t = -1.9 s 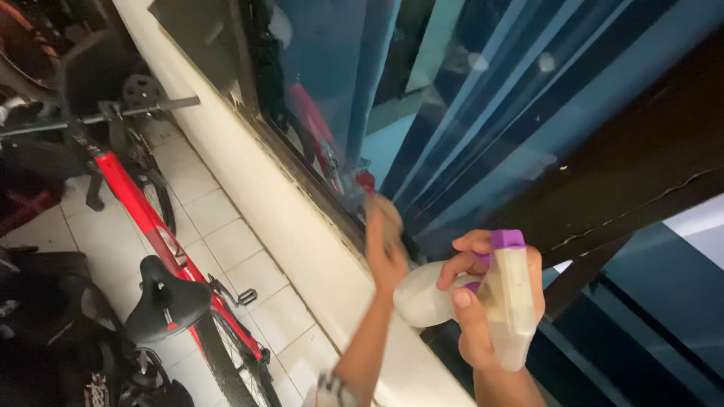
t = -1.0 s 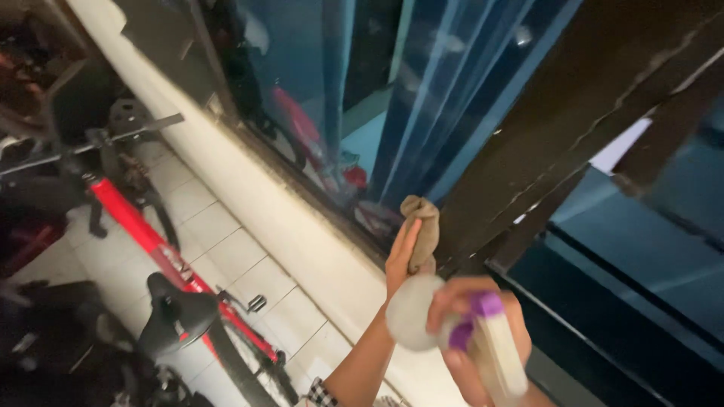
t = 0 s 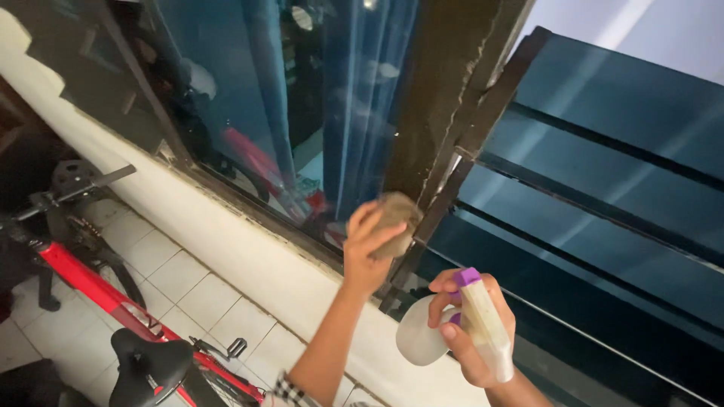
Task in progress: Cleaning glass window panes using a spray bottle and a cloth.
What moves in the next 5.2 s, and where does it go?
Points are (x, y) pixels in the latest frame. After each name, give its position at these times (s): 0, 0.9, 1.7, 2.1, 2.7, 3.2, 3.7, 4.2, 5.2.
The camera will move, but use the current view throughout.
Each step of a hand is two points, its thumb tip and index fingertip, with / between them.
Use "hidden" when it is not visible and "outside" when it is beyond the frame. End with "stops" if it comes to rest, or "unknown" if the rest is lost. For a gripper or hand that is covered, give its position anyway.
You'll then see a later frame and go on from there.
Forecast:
clear spray bottle with purple nozzle: (458, 326) (442, 306) (419, 306) (427, 304) (450, 318) (431, 309) (415, 312) (410, 313) outside
brown cleaning cloth: (396, 223) (387, 181) (335, 210) (283, 213) (293, 211) (343, 117) (349, 275) (355, 253) (497, 396)
left hand: (394, 248)/(402, 227) (386, 199)/(388, 176) (350, 228)/(335, 199) (296, 212)/(275, 202) (302, 211)/(282, 198) (354, 155)/(350, 118) (354, 283)/(340, 264) (344, 254)/(335, 231) outside/(501, 404)
right hand: (444, 327)/(451, 284) (429, 314)/(433, 278) (406, 314)/(410, 283) (411, 320)/(412, 288) (435, 310)/(427, 318) (407, 318)/(413, 293) (392, 313)/(398, 287) (401, 321)/(393, 293) outside

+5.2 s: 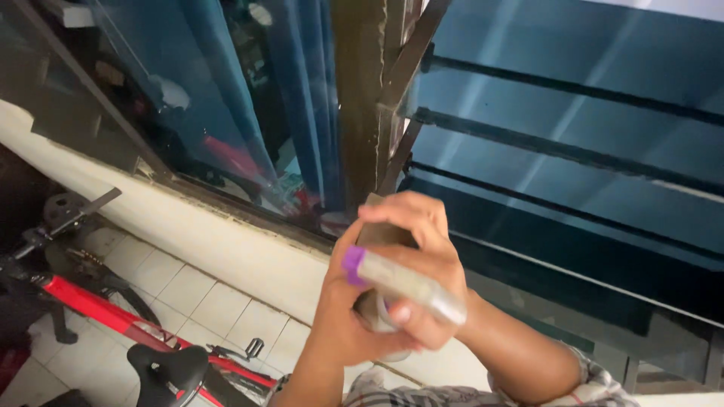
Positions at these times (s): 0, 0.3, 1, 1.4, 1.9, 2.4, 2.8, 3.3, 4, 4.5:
clear spray bottle with purple nozzle: (398, 294) (422, 329) (485, 317) (504, 308) (510, 329) (511, 373) (562, 372) (567, 387) (552, 362) (494, 353)
brown cleaning cloth: (382, 235) (434, 260) (706, 280) (698, 272) (644, 229) (713, 271) outside outside (615, 227) (664, 202)
left hand: (423, 344)/(399, 252) (446, 350)/(440, 290) (473, 303)/(506, 304) (505, 300)/(522, 294) (518, 355)/(519, 328) (531, 398)/(525, 378) outside/(580, 392) (585, 403)/(610, 343) (584, 364)/(582, 300) (514, 355)/(508, 283)
right hand: (391, 310)/(358, 257) (531, 342)/(463, 200) outside (612, 265)/(684, 205) (618, 277)/(612, 221) (654, 305)/(681, 238) outside outside/(716, 261) (578, 304)/(570, 229) (611, 240)/(627, 211)

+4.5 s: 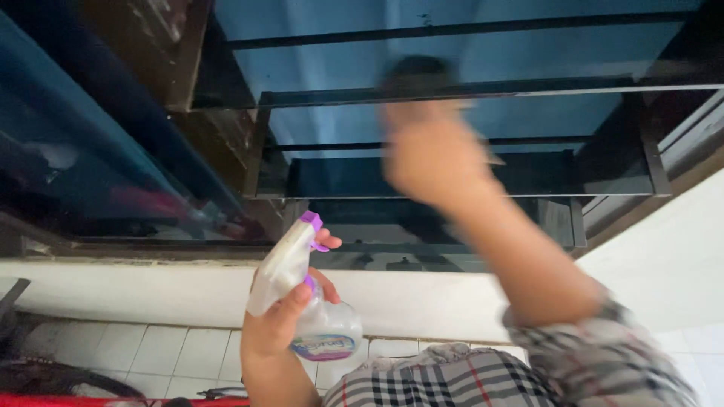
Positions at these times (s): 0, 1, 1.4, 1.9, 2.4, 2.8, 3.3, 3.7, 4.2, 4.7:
clear spray bottle with purple nozzle: (305, 292) (297, 287) (329, 286) (314, 291) (343, 280) (334, 275) (341, 271) (318, 279) (322, 276) (313, 292)
brown cleaning cloth: (421, 99) (276, 156) (519, 209) (302, 193) (546, 229) (378, 211) (526, 217) (317, 193) (522, 230) hidden
left hand: (307, 286)/(314, 225) (293, 285)/(308, 231) (350, 274)/(357, 228) (327, 275)/(333, 239) (365, 278)/(372, 244) (352, 266)/(358, 232) (361, 262)/(365, 227) (340, 273)/(340, 237) (340, 259)/(339, 238) (336, 280)/(336, 253)
right hand: (400, 149)/(405, 119) (293, 202)/(245, 171) (510, 209)/(509, 184) (303, 228)/(278, 202) (531, 227)/(536, 198) (366, 236)/(344, 211) (512, 243)/(509, 212) (319, 232)/(305, 211) (526, 218)/(520, 191) (424, 261)/(404, 252)

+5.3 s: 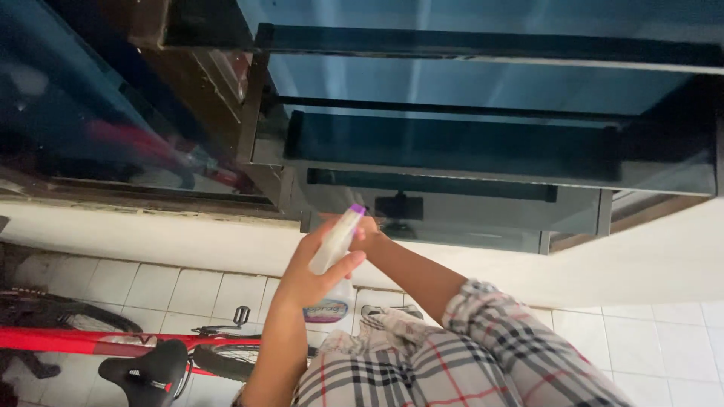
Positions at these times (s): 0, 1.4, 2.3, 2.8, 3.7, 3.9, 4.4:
clear spray bottle with purple nozzle: (331, 266) (312, 284) (403, 269) (425, 271) (388, 261) (375, 265) (330, 267)
brown cleaning cloth: hidden (405, 211) (465, 224) (503, 232) (488, 120) (422, 186) (407, 129)
left hand: (358, 256)/(354, 225) (341, 286)/(334, 263) (435, 288)/(435, 256) (454, 294)/(458, 265) (420, 268)/(423, 240) (401, 272)/(409, 243) (347, 258)/(349, 224)
right hand: (362, 224)/(366, 224) (379, 230)/(389, 205) (443, 248)/(436, 242) (490, 211)/(499, 190) (471, 161)/(487, 131) (395, 214)/(382, 185) (388, 177)/(396, 130)

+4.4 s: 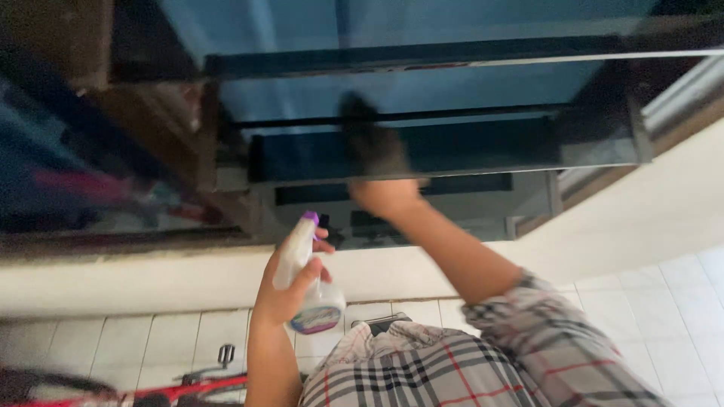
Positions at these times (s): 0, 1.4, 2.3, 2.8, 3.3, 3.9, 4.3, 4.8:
clear spray bottle with purple nozzle: (308, 275) (258, 288) (344, 263) (395, 249) (377, 263) (355, 264) (314, 277) (268, 294)
brown cleaning cloth: (368, 133) (288, 209) (452, 146) (521, 183) (514, 201) (411, 201) (346, 123) (285, 185)
left hand: (324, 263)/(323, 230) (264, 262)/(265, 231) (372, 253)/(373, 228) (431, 246)/(427, 226) (409, 255)/(409, 236) (389, 255)/(386, 236) (338, 260)/(336, 241) (284, 274)/(283, 248)
right hand: (355, 181)/(357, 136) (308, 249)/(279, 230) (441, 182)/(446, 155) (509, 190)/(521, 154) (502, 237)/(502, 192) (413, 230)/(392, 196) (343, 171)/(339, 134) (269, 216)/(235, 183)

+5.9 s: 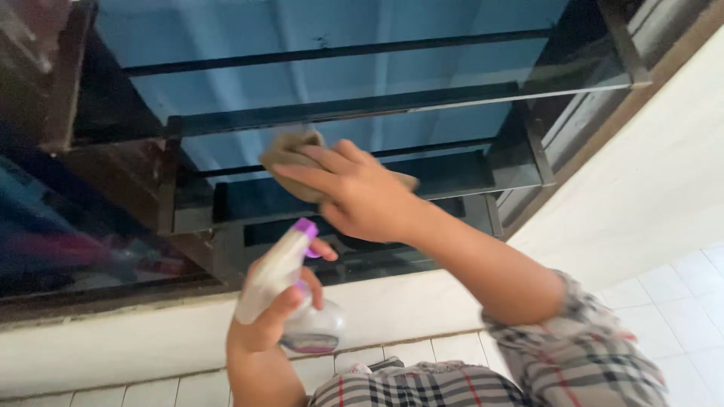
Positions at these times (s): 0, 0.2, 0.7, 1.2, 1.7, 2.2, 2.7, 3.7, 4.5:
clear spray bottle with purple nozzle: (292, 292) (276, 276) (250, 295) (209, 318) (235, 299) (276, 276) (282, 267) (290, 268) (266, 289)
brown cleaning cloth: (303, 162) (464, 156) (254, 156) (227, 133) (246, 173) (488, 145) (484, 120) (554, 136) (372, 141)
left hand: (299, 291)/(316, 232) (292, 262)/(298, 222) (268, 279)/(266, 234) (224, 295)/(219, 255) (252, 282)/(258, 245) (302, 269)/(294, 215) (297, 248)/(286, 201) (303, 254)/(296, 223) (284, 282)/(274, 232)
right hand: (333, 203)/(282, 165) (464, 171)/(444, 117) (236, 193)/(217, 163) (218, 163)/(210, 158) (271, 203)/(233, 188) (480, 174)/(470, 134) (476, 138)/(478, 128) (537, 143)/(549, 112) (355, 178)/(324, 136)

